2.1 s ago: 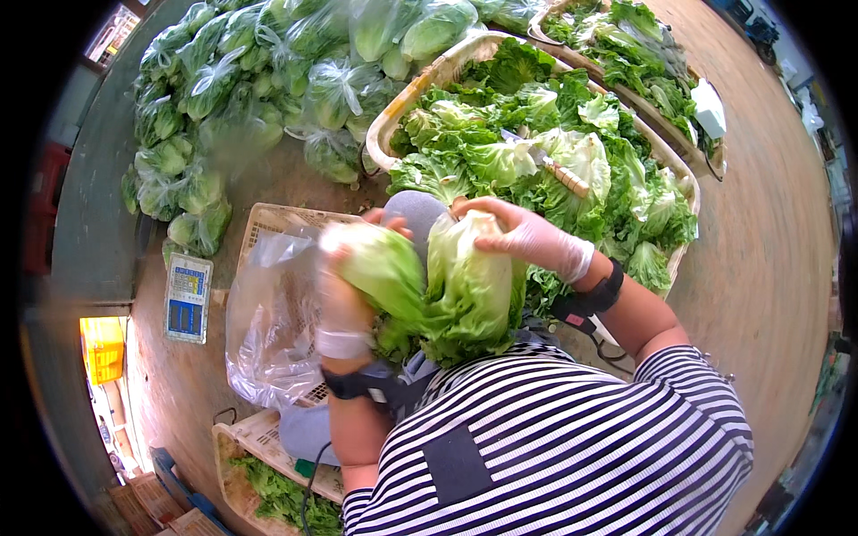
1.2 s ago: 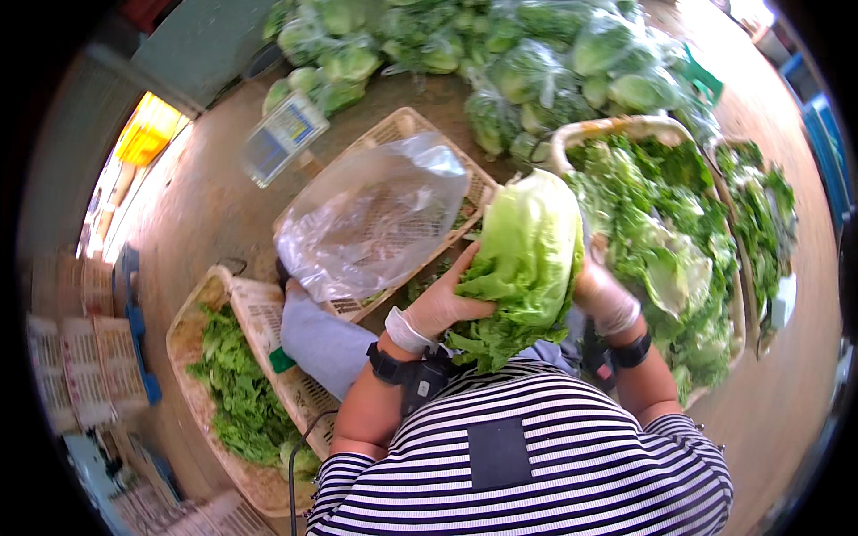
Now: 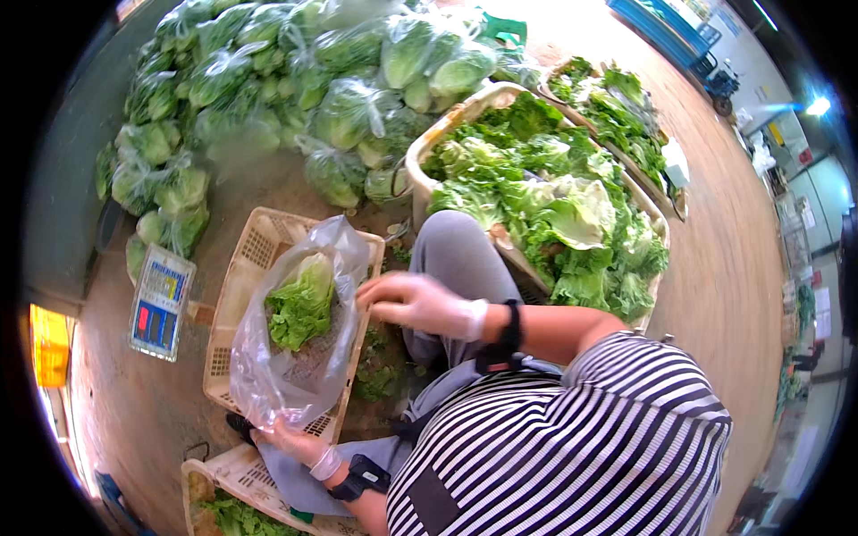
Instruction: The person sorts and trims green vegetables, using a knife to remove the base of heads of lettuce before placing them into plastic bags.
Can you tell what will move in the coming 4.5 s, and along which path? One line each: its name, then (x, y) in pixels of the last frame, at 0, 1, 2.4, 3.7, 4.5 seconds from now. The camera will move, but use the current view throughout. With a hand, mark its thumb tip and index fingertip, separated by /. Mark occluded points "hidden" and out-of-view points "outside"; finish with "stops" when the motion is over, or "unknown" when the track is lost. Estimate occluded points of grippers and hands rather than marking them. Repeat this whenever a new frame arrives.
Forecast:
large head of lettuce: hidden hidden outside (525, 346) (521, 305)
knife with wooden handle: hidden (552, 231) hidden (565, 206) (543, 180)
left hand: (273, 420)/(255, 411) (256, 428)/(245, 433) outside (508, 340)/(498, 278) (522, 286)/(496, 254)
right hand: (378, 313)/(363, 302) (572, 241)/(576, 234) (421, 207)/(418, 196) (539, 284)/(528, 274) (544, 203)/(542, 201)

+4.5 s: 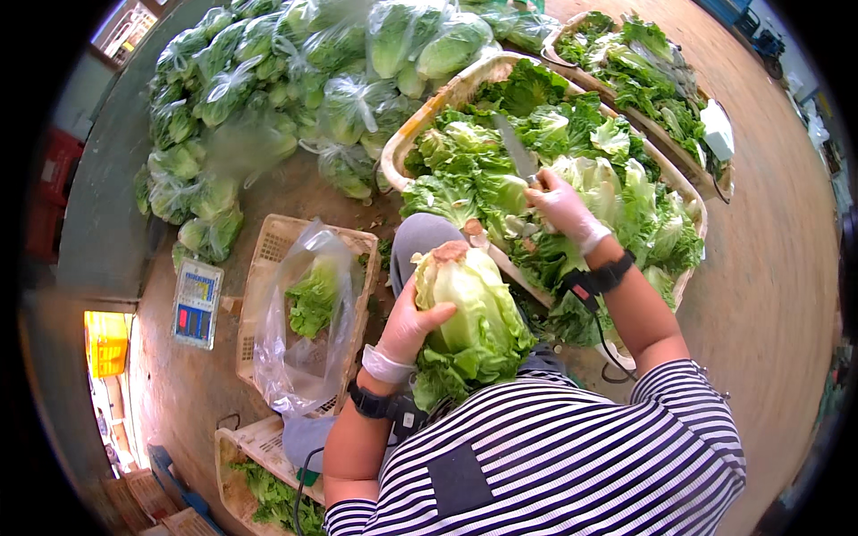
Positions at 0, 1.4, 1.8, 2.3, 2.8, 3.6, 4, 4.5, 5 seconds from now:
large head of lettuce: (466, 322) (521, 319) (500, 314) (520, 302) (549, 308) (458, 297) (455, 291) (468, 298) (472, 317)
knife with wooden handle: (526, 163) (608, 219) (544, 176) (540, 192) (540, 192) (540, 192) (540, 192) (540, 192) hidden
broad green lettuce leaf: hidden hidden hidden hidden hidden hidden hidden (624, 101) (543, 204)
left hand: (456, 306)/(451, 261) (517, 346)/(524, 278) (477, 289)/(493, 261) (475, 264)/(495, 246) (497, 300)/(526, 288) (387, 317)/(421, 285) (398, 319)/(421, 285) (408, 334)/(420, 292) (419, 340)/(432, 297)
right hand: (528, 189)/(530, 186) (617, 232)/(625, 230) (537, 187)/(544, 152) (556, 271)/(545, 210) (581, 249)/(558, 228) (551, 318)/(508, 253) (530, 265)/(518, 243) (626, 165)/(624, 153) (520, 281)/(513, 260)

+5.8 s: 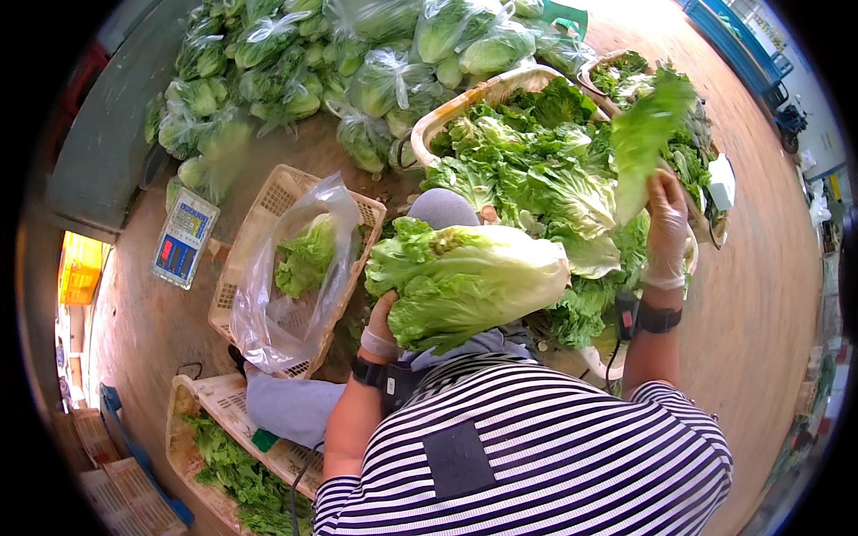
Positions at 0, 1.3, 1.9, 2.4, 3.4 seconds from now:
large head of lettuce: (469, 281) (468, 293) (472, 300) (472, 295) (438, 246)
green lettuce leaf: (646, 141) (584, 194) stops
left hand: (392, 295)/(418, 278) (414, 305)/(417, 263) (432, 302)/(433, 260) (429, 293)/(431, 264) (365, 274)/(397, 250)
right hand: (651, 181)/(645, 174) (507, 282)/(507, 252) (497, 282)/(490, 270) (501, 295)/(493, 269) (511, 236)/(495, 173)

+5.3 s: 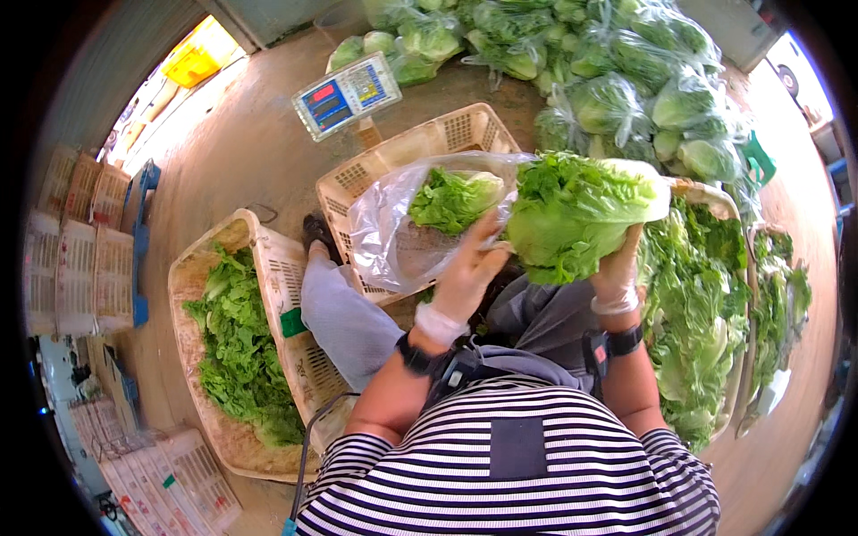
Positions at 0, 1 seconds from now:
large head of lettuce: (579, 214) (363, 255)
left hand: (498, 254)/(476, 215) (368, 223)/(366, 211)
right hand: (637, 217)/(613, 196) (449, 209)/(439, 196)

